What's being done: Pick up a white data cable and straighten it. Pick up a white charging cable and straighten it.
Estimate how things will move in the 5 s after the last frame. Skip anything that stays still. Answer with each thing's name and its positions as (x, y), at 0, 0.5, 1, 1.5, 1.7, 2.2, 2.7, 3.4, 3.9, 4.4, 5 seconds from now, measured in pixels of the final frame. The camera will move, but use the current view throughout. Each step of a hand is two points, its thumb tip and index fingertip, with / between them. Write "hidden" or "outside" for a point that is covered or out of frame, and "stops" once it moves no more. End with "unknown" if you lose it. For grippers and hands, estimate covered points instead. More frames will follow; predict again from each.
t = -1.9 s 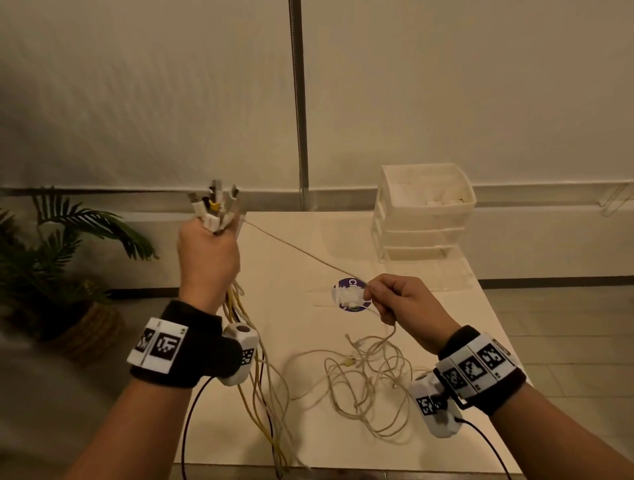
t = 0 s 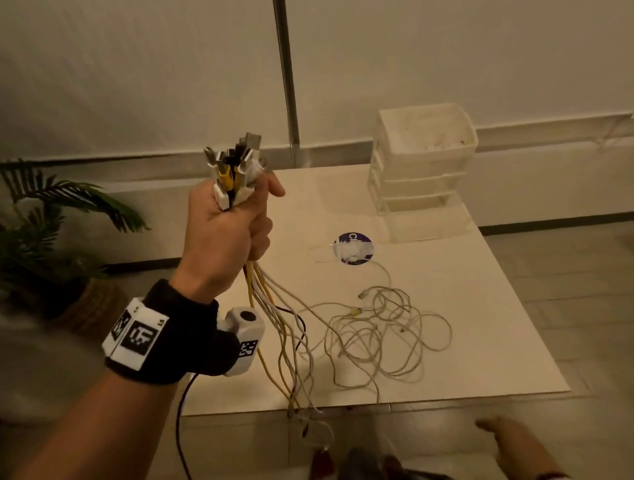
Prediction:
bundle of white, yellow and black cables: (260, 282) (239, 312) (236, 288) (313, 273) (335, 277) (333, 296) (253, 234) (283, 304) (263, 279) (303, 292) (289, 289)
white charging cable: (381, 302) (359, 302) (366, 268) (448, 217) (487, 174) (445, 255) (333, 215) hidden (492, 271) (567, 269) (525, 280)
left hand: (261, 171)/(277, 194) (232, 223)/(246, 244) (217, 199)/(243, 209) (315, 167)/(342, 177) (355, 171)/(368, 176) (349, 180)/(367, 205) (174, 115)/(218, 158) (352, 236)/(344, 247) (314, 183)/(309, 172) (348, 209)/(343, 225) (330, 200)/(337, 192)
right hand: (503, 441)/(470, 420) (362, 286)/(358, 278) (370, 259)/(374, 253) (452, 198)/(441, 204) (389, 206)/(373, 197) (343, 222)/(335, 219) (351, 248)/(344, 261) (364, 220)/(362, 240) (374, 214)/(368, 237) (381, 220)/(365, 230) (376, 220)/(369, 243)

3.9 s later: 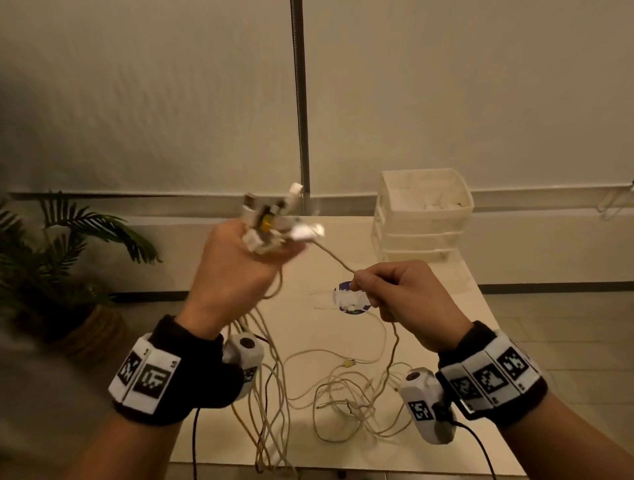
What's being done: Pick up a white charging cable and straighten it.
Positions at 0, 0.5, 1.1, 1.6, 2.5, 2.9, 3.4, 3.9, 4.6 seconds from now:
bundle of white, yellow and black cables: (250, 325) (288, 339) (274, 335) (287, 344) (244, 321) (241, 325) (258, 354) (236, 319) (285, 335)
white charging cable: (395, 338) (430, 343) (406, 348) (394, 352) (340, 347) (303, 348) (227, 346) (251, 264) (317, 320)
left hand: (303, 242)/(300, 233) (335, 265)/(330, 279) (319, 256)/(324, 250) (333, 269)/(333, 285) (260, 220)/(257, 189) (275, 252)/(279, 269) (296, 284)/(308, 295) (263, 237)/(266, 251) (326, 256)/(328, 269)
right hand: (358, 271)/(352, 292) (363, 278)/(347, 286) (360, 277)/(352, 298) (355, 279)/(339, 293) (355, 277)/(348, 287) (340, 278)/(328, 299) (317, 280)/(315, 298) (327, 278)/(314, 297) (362, 276)/(350, 295)

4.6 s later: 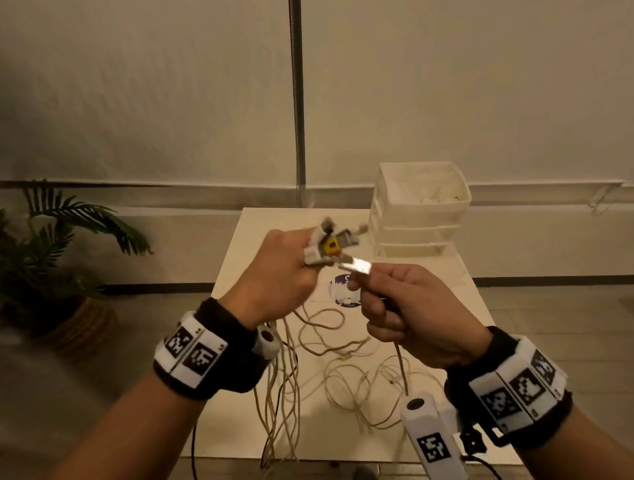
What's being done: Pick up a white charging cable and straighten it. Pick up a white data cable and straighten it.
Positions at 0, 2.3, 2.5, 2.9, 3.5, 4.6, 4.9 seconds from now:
bundle of white, yellow and black cables: (283, 332) hidden hidden (239, 331) (246, 326) (264, 313) (272, 292)
long white data cable: (388, 381) (388, 381) (388, 381) (388, 381) (388, 381) (356, 309) (374, 301)

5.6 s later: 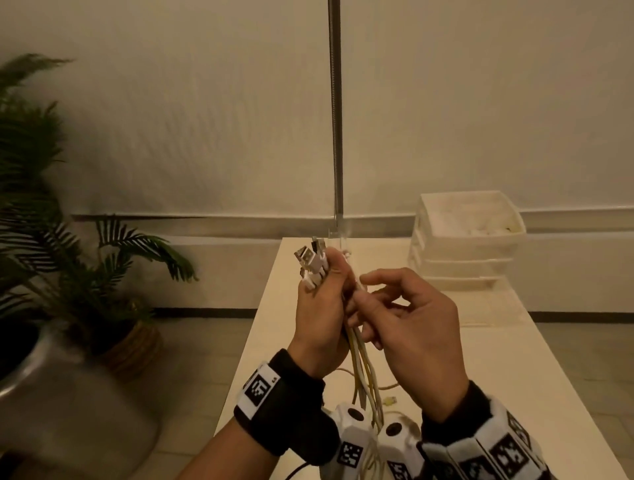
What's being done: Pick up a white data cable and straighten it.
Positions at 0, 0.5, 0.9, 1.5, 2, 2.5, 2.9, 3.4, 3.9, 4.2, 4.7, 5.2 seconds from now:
bundle of white, yellow and black cables: (361, 358) (337, 325) (249, 325) (324, 359) (251, 320) (267, 321) (289, 350) (331, 321) (342, 334) (358, 334) (318, 317) (359, 366)
long white data cable: (388, 387) (356, 316) (342, 329) (424, 367) (348, 290) (337, 270) (367, 209) (391, 252) (408, 252) (432, 293) (382, 263) (475, 368)
left hand: (336, 248)/(349, 288) (303, 229)/(327, 264) (217, 198)/(241, 234) (368, 272)/(369, 276) (213, 213)/(216, 215) (232, 214)/(244, 220) (307, 249)/(321, 243) (345, 235)/(356, 237) (369, 251)/(373, 246) (386, 259)/(389, 271) (309, 227)/(313, 230) (393, 288)/(416, 298)
right hand: (358, 296)/(359, 279) (359, 333)/(362, 325) (384, 339)/(400, 361) (407, 296)/(405, 316) (407, 310)/(413, 326) (359, 304)/(363, 322) (398, 260)/(399, 279) (401, 269)/(401, 283) (418, 263)/(413, 278) (415, 251)/(408, 261) (409, 296)/(410, 307) (407, 302)/(412, 317)

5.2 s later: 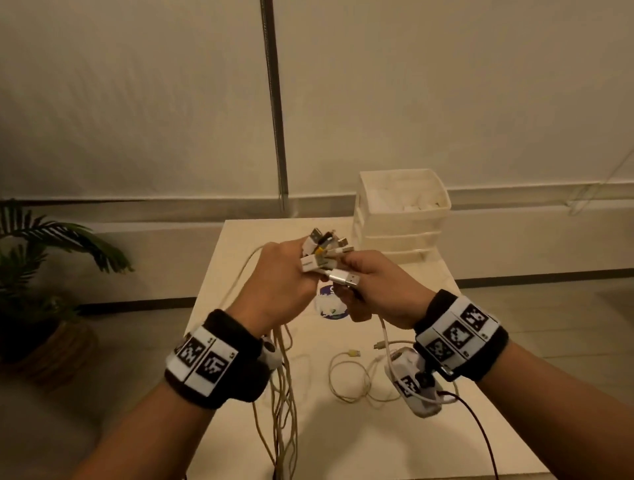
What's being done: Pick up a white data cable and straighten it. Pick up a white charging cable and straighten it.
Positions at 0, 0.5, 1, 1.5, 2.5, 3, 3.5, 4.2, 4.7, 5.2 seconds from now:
bundle of white, yellow and black cables: (279, 341) (213, 314) (194, 384) (229, 408) (280, 412) (273, 392) (263, 363) (306, 346) (306, 369) (223, 319)
long white data cable: (384, 332) (318, 320) (337, 434) outside hidden hidden hidden hidden hidden hidden
white charging cable with yellow plug: (365, 381) (365, 381) (365, 381) (365, 381) (365, 381) (394, 357) (392, 343) (358, 353) (341, 386) (319, 320)
left hand: (315, 262)/(334, 269) (210, 215)/(211, 233) (208, 269)/(224, 280) (253, 271)/(265, 298) (304, 322)/(310, 337) (282, 321)/(289, 323) (266, 274)/(271, 296) (303, 237)/(328, 276) (339, 268)/(347, 283) (186, 191)/(197, 238)
right hand: (330, 275)/(330, 289) (411, 429)/(414, 452) unknown

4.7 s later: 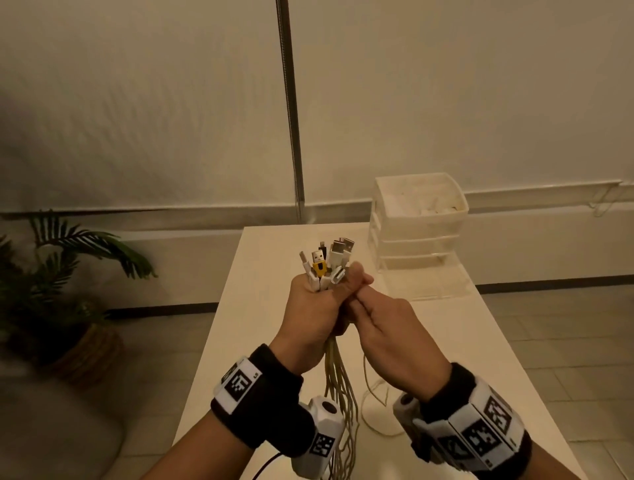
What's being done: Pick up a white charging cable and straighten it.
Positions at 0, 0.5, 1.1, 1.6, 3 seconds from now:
bundle of white, yellow and black cables: (335, 364) (257, 316) (318, 362) (272, 319) (308, 337)
white charging cable with yellow plug: (369, 381) (346, 318) (384, 351) (358, 270) (380, 285)
left hand: (365, 268)/(371, 283) (224, 198)/(233, 241) (368, 287)/(374, 293) (286, 226)/(284, 239) (328, 265)/(336, 240)
right hand: (349, 297)/(339, 314) (378, 325)/(387, 351) (382, 275)/(380, 305) (395, 287)/(387, 309) (393, 289)/(387, 305)

